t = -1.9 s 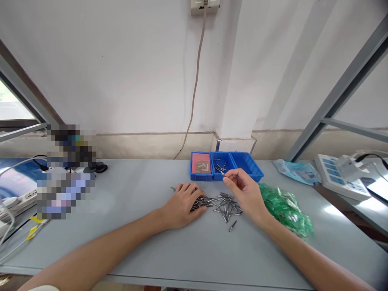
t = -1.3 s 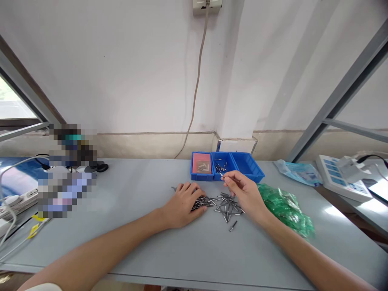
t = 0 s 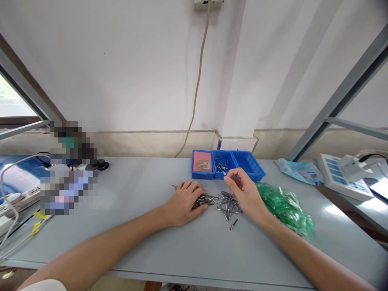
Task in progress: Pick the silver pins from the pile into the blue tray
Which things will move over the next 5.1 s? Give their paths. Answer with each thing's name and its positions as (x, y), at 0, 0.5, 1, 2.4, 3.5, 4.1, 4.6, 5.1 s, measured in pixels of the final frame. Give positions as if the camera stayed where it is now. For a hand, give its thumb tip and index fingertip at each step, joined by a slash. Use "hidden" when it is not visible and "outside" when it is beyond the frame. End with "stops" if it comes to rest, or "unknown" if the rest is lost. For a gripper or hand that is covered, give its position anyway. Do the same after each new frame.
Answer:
right hand: (226, 176)/(228, 180) (225, 175)/(227, 179) (227, 174)/(226, 181) (223, 178)/(225, 179) (226, 175)/(224, 183) (226, 175)/(225, 175) (224, 178)/(226, 177) (231, 169)/(233, 180)

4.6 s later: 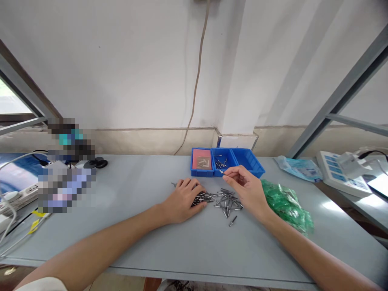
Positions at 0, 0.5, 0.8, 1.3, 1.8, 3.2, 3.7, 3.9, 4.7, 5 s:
silver metal pin: (222, 172) (231, 169) (229, 170) (217, 187) hidden hidden hidden hidden hidden hidden
silver metal pin: hidden hidden hidden hidden (214, 190) (226, 175) (228, 170) (228, 170) (221, 173) (223, 172)
right hand: (224, 175)/(226, 175) (231, 167)/(233, 177) (231, 167)/(229, 172) (217, 188)/(217, 187) (218, 188)/(219, 193) (226, 174)/(220, 175) (228, 170)/(226, 176) (228, 171)/(227, 177) (223, 175)/(219, 172) (223, 174)/(223, 176)

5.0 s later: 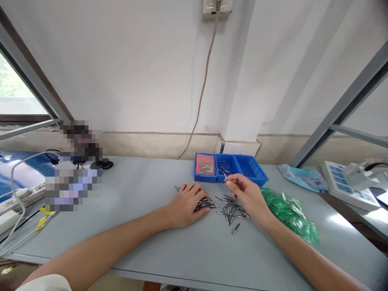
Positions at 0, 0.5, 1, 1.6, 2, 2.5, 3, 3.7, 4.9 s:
silver metal pin: (226, 178) (229, 174) (228, 177) (228, 174) (227, 174) (225, 179) (225, 178) (235, 174) (234, 170)
right hand: (227, 180)/(226, 182) (231, 178)/(226, 181) (229, 179)/(228, 181) (230, 179)/(226, 182) (230, 180)/(227, 180) (229, 180)/(228, 181) (230, 180)/(225, 182) (236, 176)/(237, 178) (236, 175)/(236, 176)

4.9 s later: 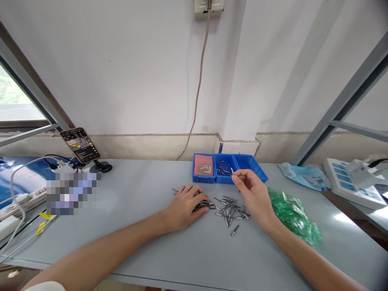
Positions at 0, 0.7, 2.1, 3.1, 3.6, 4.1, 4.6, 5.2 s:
silver metal pin: (232, 171) (233, 171) (231, 174) (228, 173) (227, 174) (228, 175) (226, 175) (228, 178)
right hand: (234, 175)/(234, 177) (235, 173)/(231, 176) (231, 177)/(232, 182) (230, 177)/(229, 181) (228, 177)/(227, 179) (228, 178)/(230, 181) (228, 177)/(226, 181) (228, 179)/(229, 181)

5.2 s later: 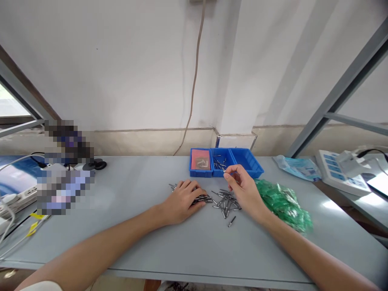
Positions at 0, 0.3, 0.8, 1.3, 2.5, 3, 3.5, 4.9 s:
silver metal pin: (225, 171) (226, 171) (231, 165) (227, 166) (226, 168) (225, 168) (223, 171) (234, 166)
right hand: (225, 173)/(227, 175) (227, 172)/(228, 175) (231, 168)/(230, 170) (229, 169)/(226, 171) (227, 171)/(225, 172) (228, 170)/(223, 171) (223, 174)/(224, 175) (231, 169)/(236, 172)

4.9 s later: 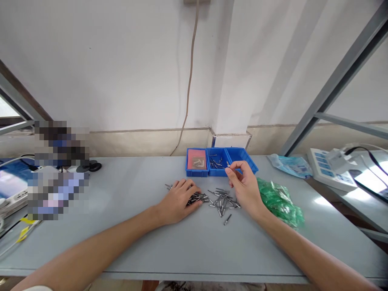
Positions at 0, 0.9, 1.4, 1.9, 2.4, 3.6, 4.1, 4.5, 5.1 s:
silver metal pin: (229, 165) (211, 176) (219, 168) (214, 172) (212, 173) (220, 166) (221, 166) (223, 167) (227, 167)
right hand: (226, 168)/(231, 170) (215, 179)/(215, 181) (221, 171)/(219, 176) (219, 175)/(216, 175) (218, 177)/(216, 176) (223, 169)/(220, 172) (224, 170)/(224, 171) (223, 169)/(223, 174) (224, 167)/(225, 166)

